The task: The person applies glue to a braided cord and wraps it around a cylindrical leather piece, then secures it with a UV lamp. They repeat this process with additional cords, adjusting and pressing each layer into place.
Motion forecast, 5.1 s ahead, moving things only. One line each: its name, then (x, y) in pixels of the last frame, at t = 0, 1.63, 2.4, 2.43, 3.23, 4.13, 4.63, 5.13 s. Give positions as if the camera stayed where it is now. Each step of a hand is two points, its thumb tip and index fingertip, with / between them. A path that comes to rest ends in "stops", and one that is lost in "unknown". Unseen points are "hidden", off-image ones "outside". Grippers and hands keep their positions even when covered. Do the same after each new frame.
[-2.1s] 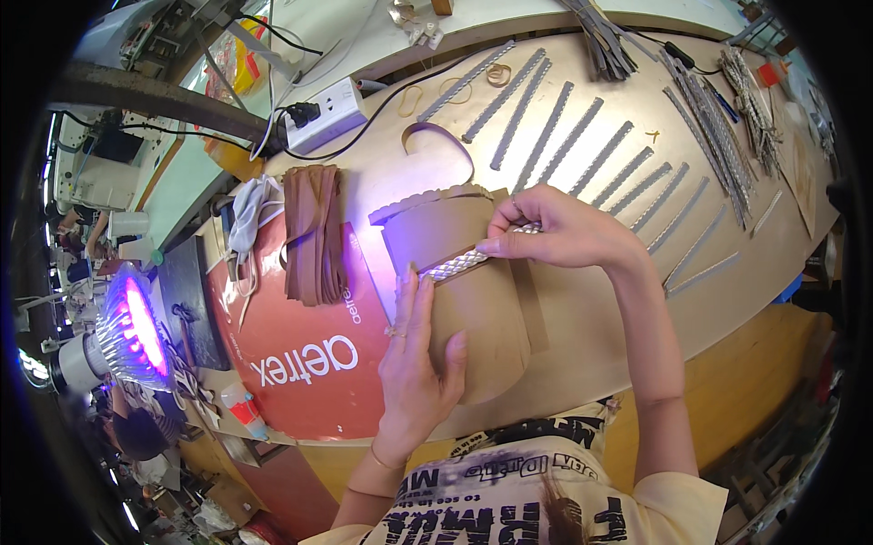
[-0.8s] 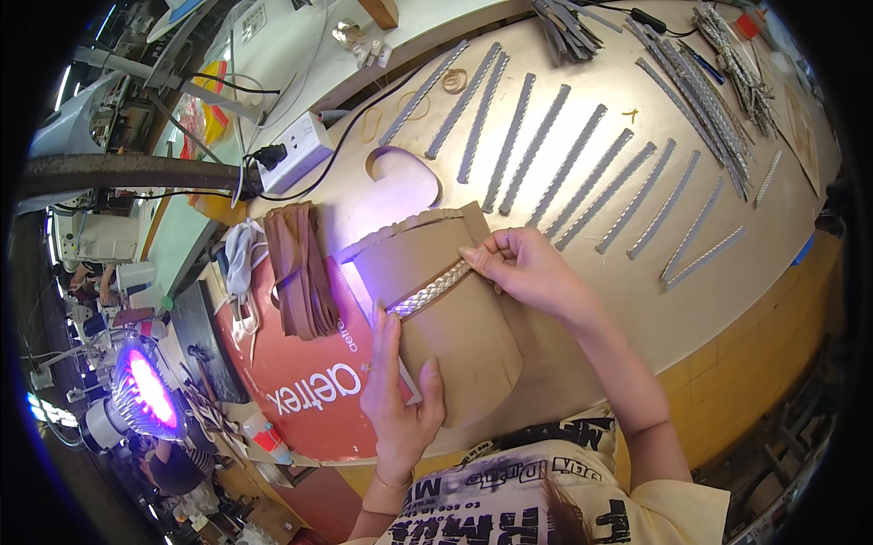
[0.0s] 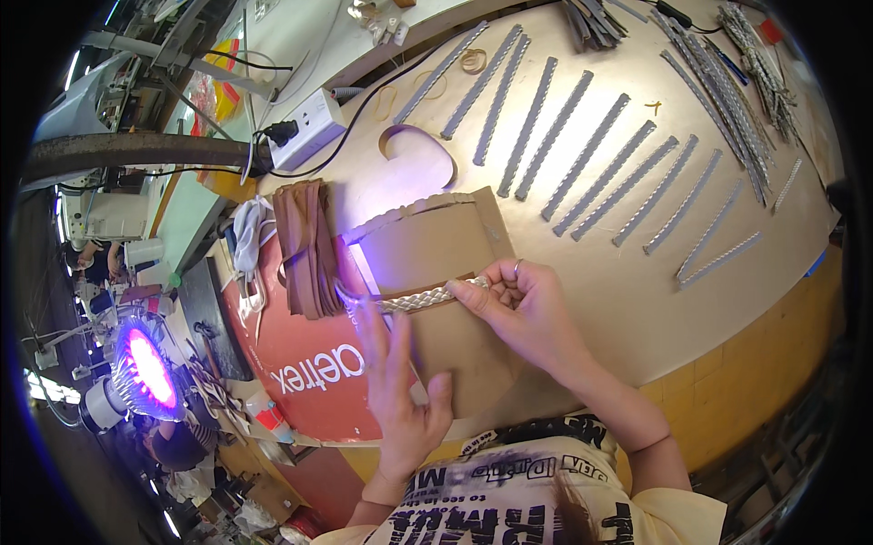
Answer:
silver braided cord: (424, 297) (425, 293) (450, 281) (450, 282) (419, 307) (438, 268) (428, 293) hidden
brown leather strip: (423, 290) (424, 286) (455, 290) (456, 291) (416, 300) (441, 276) (424, 287) (259, 370)
curved tan cardboard form: (436, 313) (435, 315) (461, 308) (464, 307) (426, 331) (446, 313) stops
left hand: (436, 363)/(390, 309) (440, 353)/(401, 284) (463, 349)/(393, 292) (467, 352)/(395, 294) (443, 371)/(396, 297) (377, 331)/(381, 296) (375, 316)/(393, 298) (313, 398)/(301, 392)
right hand: (458, 288)/(468, 297) (450, 368)/(485, 276) (522, 337)/(539, 278) (519, 341)/(530, 286) (443, 378)/(441, 288) (516, 310)/(537, 246) (467, 307)/(467, 281) (512, 285)/(505, 257)

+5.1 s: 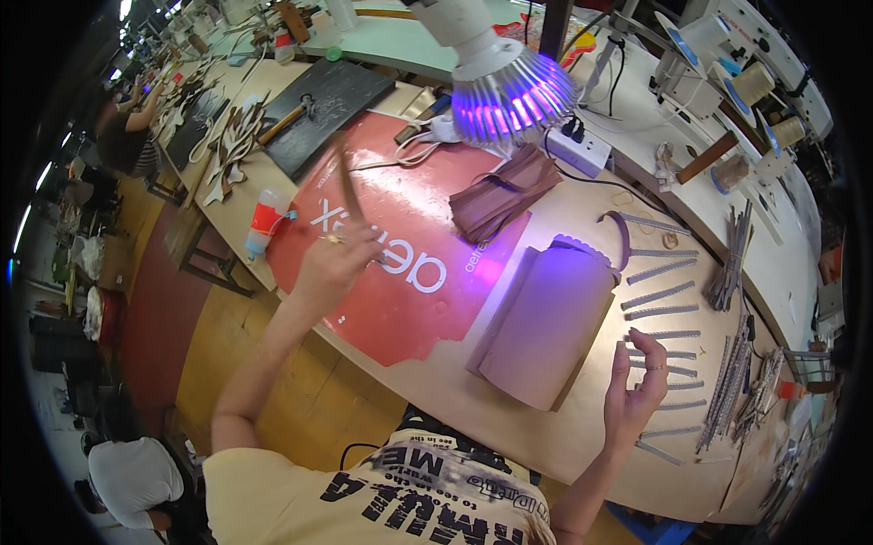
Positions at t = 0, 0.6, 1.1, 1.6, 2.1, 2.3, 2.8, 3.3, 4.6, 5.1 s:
brown leather strip: (348, 188) (367, 226) (351, 218) (324, 215) (349, 207) (331, 219) stops
silver braided cord: (659, 454) (659, 454) (652, 450) (650, 451) (639, 453) (617, 420) (580, 339) (621, 360) (622, 410) (623, 335)
brown leather strip: hidden hidden hidden hidden hidden hidden hidden hidden (619, 386) (589, 314)
left hand: (367, 260)/(371, 246) (330, 274)/(343, 264) (361, 219)/(362, 195) (336, 211)/(332, 205) (410, 251)/(416, 228) (522, 330)/(535, 312) (545, 325)/(556, 311) (534, 189)/(536, 163) (601, 344)/(612, 322) (559, 303)/(571, 280)
right hand: (621, 348)/(634, 333) (621, 373)/(632, 363) (662, 449)/(672, 446) (648, 460)/(664, 449) (639, 465)/(649, 460) (619, 429)/(628, 422) (592, 359)/(602, 335) (616, 360)/(613, 362) (617, 420)/(615, 409) (606, 338)/(609, 336)

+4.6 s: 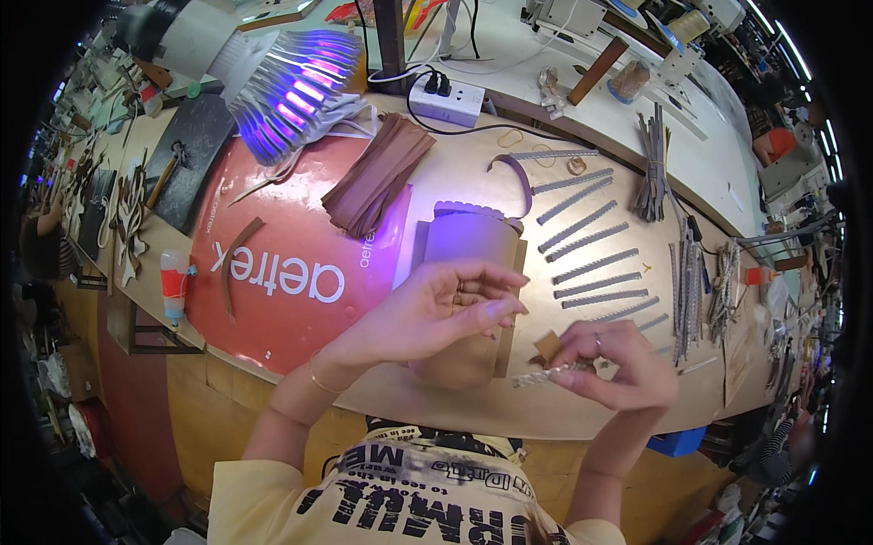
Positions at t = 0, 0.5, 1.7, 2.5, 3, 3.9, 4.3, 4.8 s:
silver braided cord: (562, 369) (535, 286) (525, 299) (454, 263) (425, 236) (408, 156) (421, 199) (466, 253)
brown leather strip: (550, 346) (495, 277) (471, 275) (437, 269) (432, 256) (432, 256) (432, 256) (457, 264)
left hand: (507, 314)/(520, 281) (459, 275)/(465, 247) (432, 306)/(422, 269) (451, 275)/(453, 245) (441, 260)/(438, 232) (396, 202)/(382, 171) (420, 226)/(409, 190) (463, 273)/(456, 256)
right hand: (559, 381)/(556, 369) (521, 298)/(526, 292) (538, 303)/(537, 310) (481, 263)/(486, 278) (448, 226)/(448, 234) (558, 185)/(590, 175) (466, 229)/(478, 222) (490, 260)/(489, 280)

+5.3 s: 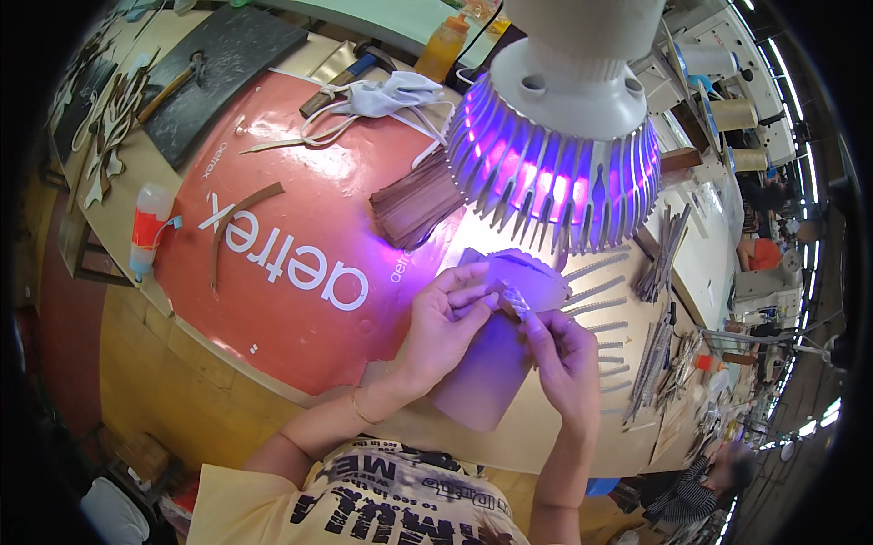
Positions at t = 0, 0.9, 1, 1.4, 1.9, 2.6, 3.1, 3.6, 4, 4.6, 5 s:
silver braided cord: (522, 308) (504, 303) (505, 302) (506, 303) (506, 301) (507, 305) (506, 305) (509, 305) (511, 307) (528, 321) (522, 326)
brown leather strip: (507, 313) (515, 301) (516, 301) (517, 300) (515, 298) (504, 310) (503, 310) (505, 310) (507, 311) (530, 312) (534, 316)
left hand: (492, 300)/(488, 265) (484, 301)/(481, 261) (485, 300)/(480, 260) (486, 300)/(482, 260) (482, 303)/(482, 261) (476, 279)/(471, 255) (475, 284)/(465, 279) (480, 285)/(463, 286) (481, 285)/(470, 280) (474, 323)/(492, 290) (470, 317)/(490, 286)
right hand: (528, 319)/(518, 330) (512, 306)/(508, 322) (512, 306)/(508, 321) (513, 306)/(511, 327) (513, 304)/(508, 317) (514, 310)/(521, 327) (518, 306)/(530, 323) (520, 307)/(534, 328) (520, 310)/(534, 329) (541, 332)/(551, 346) (542, 339)/(533, 350)

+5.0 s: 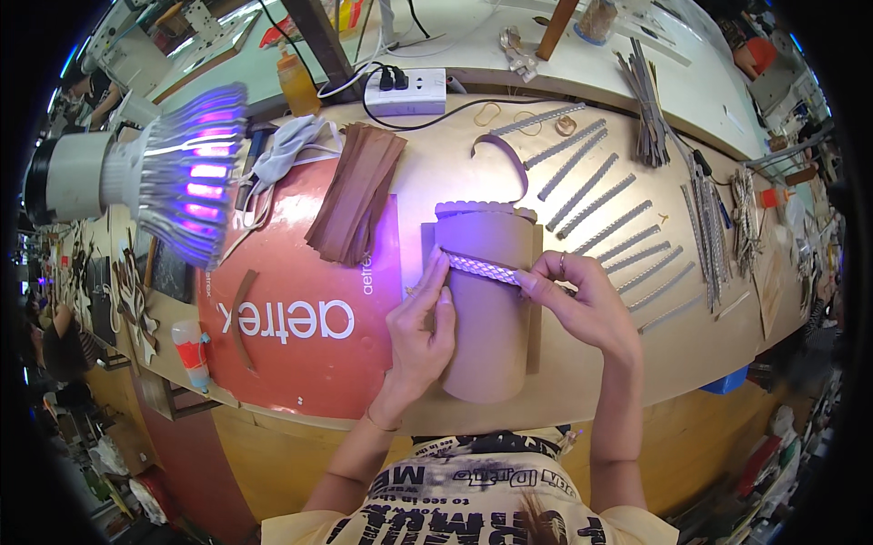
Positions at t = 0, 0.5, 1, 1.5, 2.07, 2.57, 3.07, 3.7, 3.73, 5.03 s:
silver braided cord: (498, 274) (488, 277) (485, 283) (475, 285) (471, 286) (463, 286) (462, 280) (513, 291) (513, 290) (503, 322)
brown leather strip: (488, 262) (481, 266) (481, 273) (474, 275) (472, 277) (465, 277) (464, 272) (513, 284) (513, 283) (506, 315)
curved tan cardboard form: (486, 304) (486, 304) (486, 304) (486, 304) (486, 304) (486, 304) (486, 304) (513, 314) stops
left hand: (442, 292)/(444, 253) (437, 294)/(439, 256) (424, 296)/(424, 257) (413, 297)/(414, 259) (412, 297)/(412, 261) (405, 300)/(403, 263) (395, 287)/(398, 256) (483, 343)/(486, 285) (482, 343)/(484, 284) (489, 330)/(471, 266)
right hand: (521, 279)/(528, 292) (515, 287)/(526, 301) (531, 293)/(524, 300) (518, 290)/(513, 298) (523, 288)/(519, 301) (517, 294)/(516, 296) (525, 324)/(516, 293) (499, 364)/(525, 293) (496, 363)/(521, 293) (561, 328)/(603, 286)

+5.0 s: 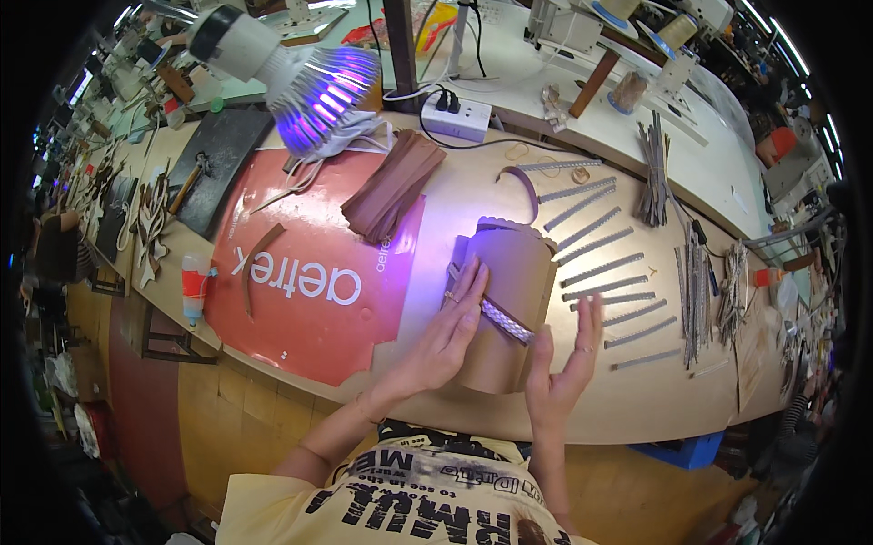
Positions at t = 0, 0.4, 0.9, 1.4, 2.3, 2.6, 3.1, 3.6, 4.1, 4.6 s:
silver braided cord: (494, 315) (498, 320) (485, 296) (489, 304) (489, 302) (489, 302) (494, 302) (492, 306) (499, 294) (386, 286)
brown leather strip: (498, 309) (501, 314) (488, 291) (494, 299) (493, 298) (494, 297) (498, 298) (495, 301) (504, 291) (389, 281)
left hand: (481, 317)/(477, 263) (481, 339)/(479, 272) (506, 383)/(517, 334) (502, 389)/(516, 339) (517, 380)/(515, 334) (516, 379)/(515, 334) (506, 379)/(511, 315) (486, 346)/(487, 285) (489, 325)/(492, 279) (384, 286)/(408, 264)
right hand: (543, 330)/(586, 301) (535, 336)/(540, 317) (532, 334)/(537, 329) (526, 349)/(534, 338) (525, 351)/(530, 331) (525, 351)/(530, 332) (514, 361)/(517, 326) (512, 374)/(521, 339) (532, 322)/(551, 303) (435, 337)/(442, 325)

